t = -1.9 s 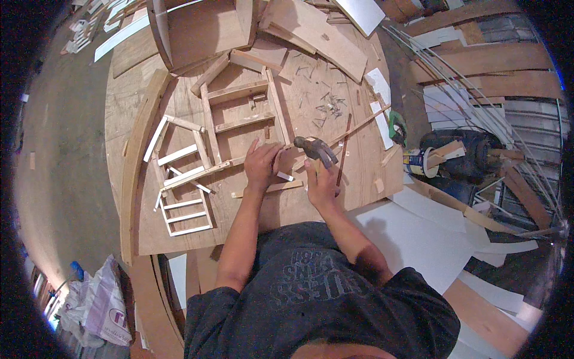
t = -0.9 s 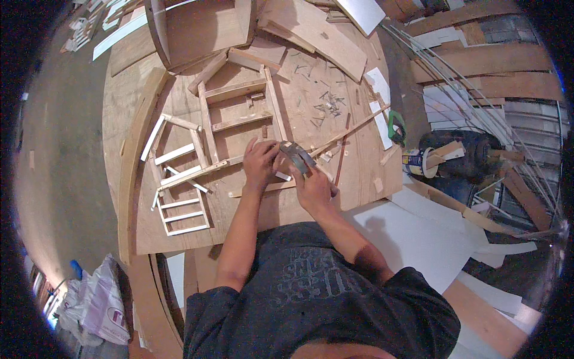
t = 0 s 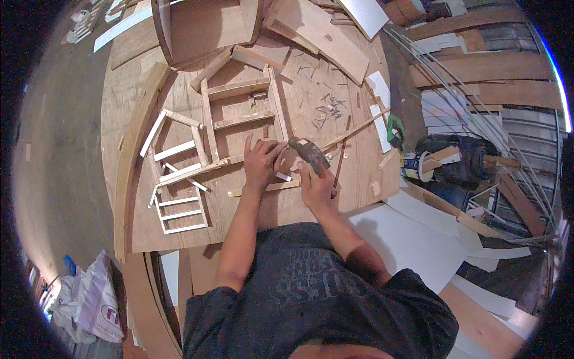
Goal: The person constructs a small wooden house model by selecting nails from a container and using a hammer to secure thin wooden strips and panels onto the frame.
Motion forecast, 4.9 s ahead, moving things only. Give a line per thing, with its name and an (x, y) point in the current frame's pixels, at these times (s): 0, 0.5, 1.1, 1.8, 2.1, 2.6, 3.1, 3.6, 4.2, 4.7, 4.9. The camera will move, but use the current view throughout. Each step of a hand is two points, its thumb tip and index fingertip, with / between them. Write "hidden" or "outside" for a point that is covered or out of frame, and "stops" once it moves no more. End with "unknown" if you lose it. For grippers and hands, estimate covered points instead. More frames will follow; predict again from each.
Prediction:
claw hammer with wooden handle: (310, 155) (303, 135) (303, 134) (306, 157) (304, 158) (306, 158) (306, 152) (310, 151) (309, 156) (303, 161) (307, 161)
right hand: (299, 166)/(304, 160) (294, 146)/(303, 139) (287, 148)/(296, 143) (301, 167)/(304, 160) (300, 168)/(303, 163) (299, 169)/(302, 161) (303, 162)/(306, 154) (306, 161)/(308, 152) (307, 166)/(305, 161) (300, 173)/(304, 164) (302, 171)/(304, 162)

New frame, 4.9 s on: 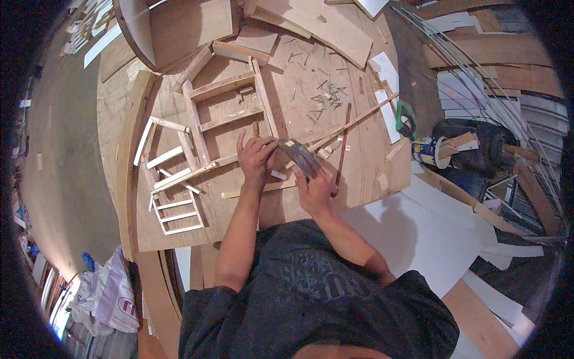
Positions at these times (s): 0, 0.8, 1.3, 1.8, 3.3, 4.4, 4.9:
claw hammer with wooden handle: (300, 158) (299, 157) (306, 157) (299, 158) (284, 165) (277, 174) (281, 168)
right hand: (294, 169)/(298, 159) (295, 170)/(299, 160) (300, 169)/(304, 161) (293, 170)/(298, 161) (295, 185)/(297, 161) (290, 183)/(289, 165) (296, 183)/(294, 162)

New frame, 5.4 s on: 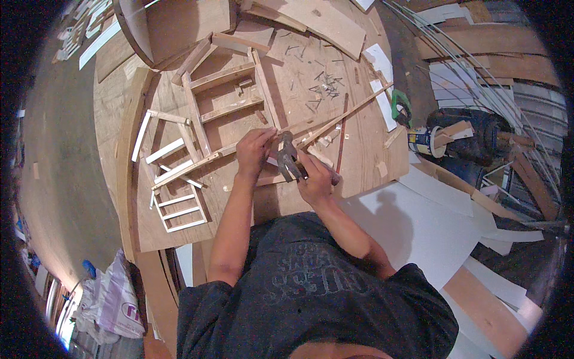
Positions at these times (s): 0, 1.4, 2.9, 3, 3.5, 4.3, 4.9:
claw hammer with wooden handle: (289, 157) (304, 150) (281, 153) (282, 159) (297, 156) (296, 144) (303, 141)
right hand: (298, 172)/(298, 150) (298, 162)/(302, 153) (300, 168)/(293, 145) (295, 171)/(290, 148) (304, 170)/(305, 145) (294, 155)/(297, 146) (296, 153)/(299, 145)

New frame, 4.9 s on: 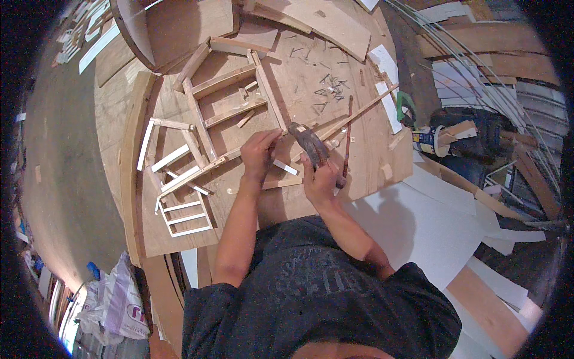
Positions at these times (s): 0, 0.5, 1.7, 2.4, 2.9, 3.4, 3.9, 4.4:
claw hammer with wooden handle: (309, 145) (305, 155) (287, 159) (309, 136) (309, 137) (318, 138) (313, 141) (307, 140)
right hand: (303, 158)/(306, 149) (306, 167)/(307, 148) (304, 173)/(296, 147) (308, 151)/(312, 150) (305, 152)/(309, 144) (312, 150)/(317, 142) (304, 154)/(309, 144) (302, 156)/(305, 153)

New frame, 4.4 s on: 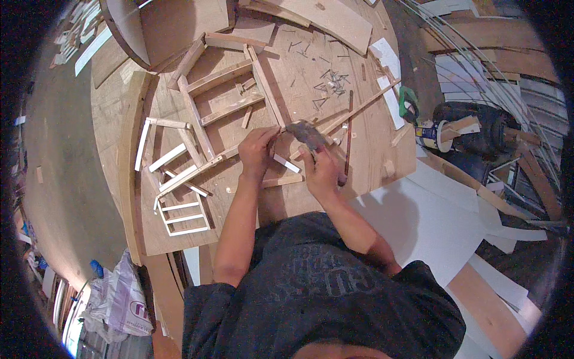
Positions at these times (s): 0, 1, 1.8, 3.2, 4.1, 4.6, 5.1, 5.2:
claw hammer with wooden handle: (307, 137) (317, 161) (332, 156) (338, 156) stops
small metal nail: hidden hidden hidden hidden (342, 87) (336, 92) (339, 115) (326, 132)
left hand: (273, 137)/(279, 127) (274, 146)/(273, 131) (277, 135)/(273, 125) (267, 136)/(269, 127) (310, 102)/(311, 93) (319, 100)/(317, 95) (312, 136)/(312, 129) (304, 150)/(304, 141)
right hand: (302, 153)/(306, 150) (323, 173)/(323, 152) (333, 168)/(334, 148) (327, 145)/(326, 130) (347, 90)/(346, 87) (339, 96)/(341, 91) (340, 117)/(340, 111) (329, 134)/(329, 127)

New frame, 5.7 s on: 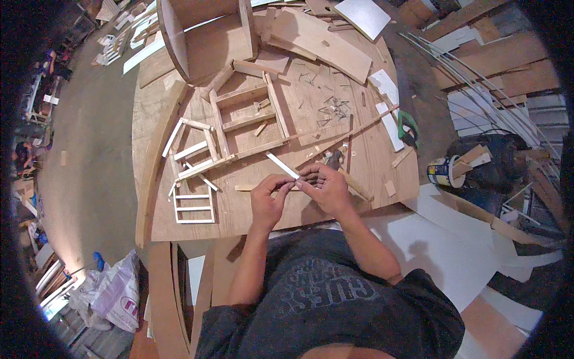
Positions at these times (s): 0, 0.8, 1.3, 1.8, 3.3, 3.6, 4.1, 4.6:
small metal nail: (296, 181) (289, 143) stops
left hand: (289, 185)/(289, 179) (281, 150)/(279, 140) (282, 148)/(282, 141) (283, 149)/(282, 141) (286, 151)/(284, 141) (282, 150)/(282, 142) stops
right hand: (298, 184)/(301, 173) (294, 144)/(297, 140) (292, 145)/(295, 141) (292, 146)/(295, 141) (290, 147)/(292, 143) (290, 148)/(292, 145) (289, 148)/(294, 138) (348, 192)/(354, 177)

